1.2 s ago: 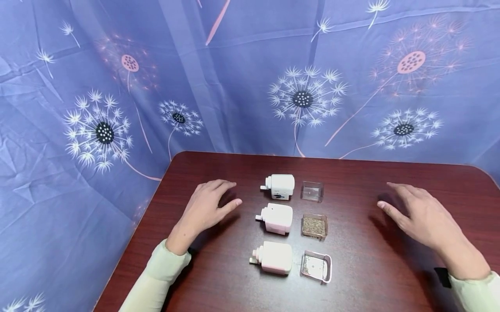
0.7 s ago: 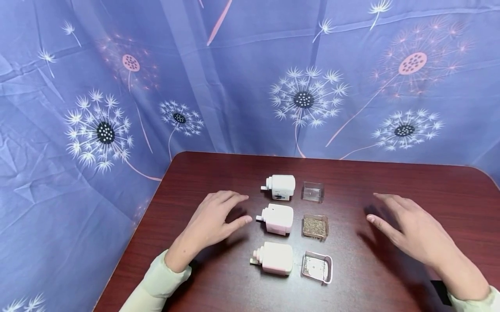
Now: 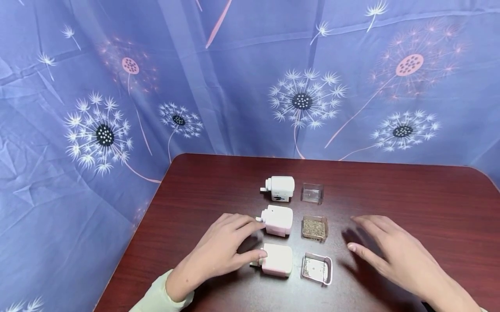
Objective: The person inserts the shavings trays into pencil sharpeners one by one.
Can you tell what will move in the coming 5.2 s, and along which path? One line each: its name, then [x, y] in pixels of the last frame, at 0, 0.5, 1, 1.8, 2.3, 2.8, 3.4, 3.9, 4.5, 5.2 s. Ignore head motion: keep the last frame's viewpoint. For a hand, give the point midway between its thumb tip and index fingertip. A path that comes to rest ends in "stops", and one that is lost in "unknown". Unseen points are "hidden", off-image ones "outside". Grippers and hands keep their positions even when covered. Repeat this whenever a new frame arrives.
clear shavings tray with pink rim: [316, 269] [316, 269] [316, 269] [314, 267] [311, 267] [307, 267] [304, 265] [302, 265] stops
left hand: [268, 240] [279, 256] stops
right hand: [352, 234] [333, 257] [326, 271] [324, 272] [319, 270] [315, 271] [312, 270] [309, 268] [306, 267] [304, 267]

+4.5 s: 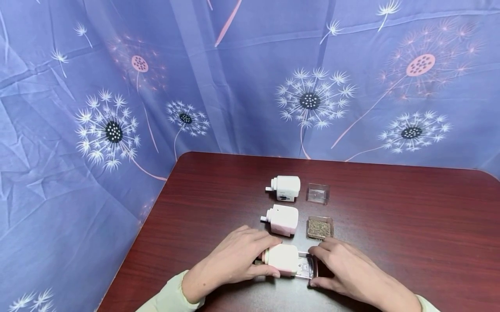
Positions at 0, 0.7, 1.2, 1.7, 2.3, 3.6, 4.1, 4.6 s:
right hand: [311, 268] [309, 268] [306, 268] [304, 267] [303, 267] [298, 269] [295, 268] [294, 267]

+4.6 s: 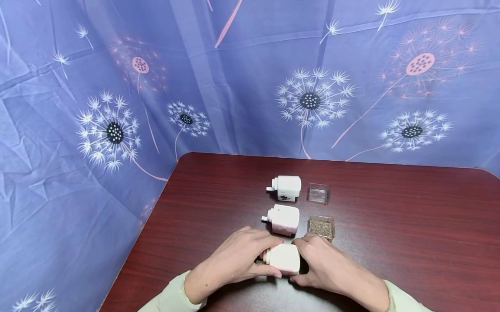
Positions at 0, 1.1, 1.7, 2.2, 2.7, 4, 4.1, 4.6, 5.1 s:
clear tray full of brown shavings: [321, 226] [321, 226] [321, 226] [321, 226] [321, 226] [318, 225] [317, 225] [315, 225] [310, 225]
left hand: [285, 262] [285, 257] [274, 229] [281, 215] stops
right hand: [295, 267] [296, 262] [324, 232] [333, 225] [333, 229] [327, 230] [327, 230] [323, 229] [319, 228]

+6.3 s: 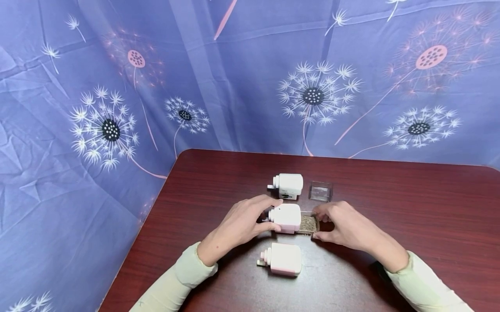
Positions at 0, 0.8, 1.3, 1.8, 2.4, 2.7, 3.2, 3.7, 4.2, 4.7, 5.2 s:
right hand: [315, 225] [311, 226] [308, 227] [306, 226] [305, 226] [305, 227] [305, 228] [299, 227] [298, 227] [297, 226] [304, 215]

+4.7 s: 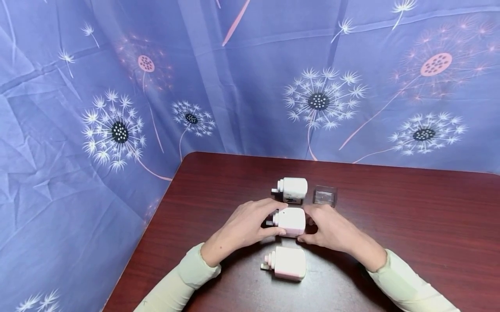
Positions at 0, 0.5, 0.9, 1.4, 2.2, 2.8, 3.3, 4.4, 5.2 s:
empty smoky clear shavings tray: [325, 196] [325, 196] [325, 196] [325, 196] [326, 196] [324, 196] [319, 197] [313, 196] [311, 196]
left hand: [289, 219] [292, 211] [289, 194] [290, 184] stops
right hand: [301, 230] [308, 219] [329, 202] [336, 196] [336, 200] [334, 199] [329, 199] [322, 199] [319, 199]

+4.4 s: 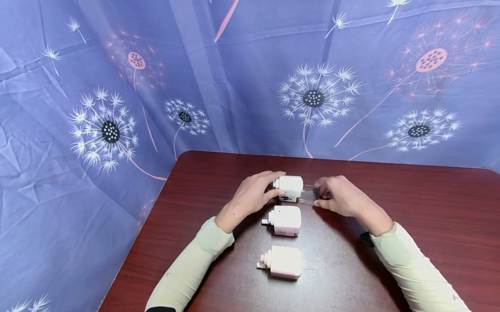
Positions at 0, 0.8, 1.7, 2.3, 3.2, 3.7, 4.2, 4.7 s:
right hand: [317, 197] [315, 197] [313, 197] [311, 196] [308, 196] stops

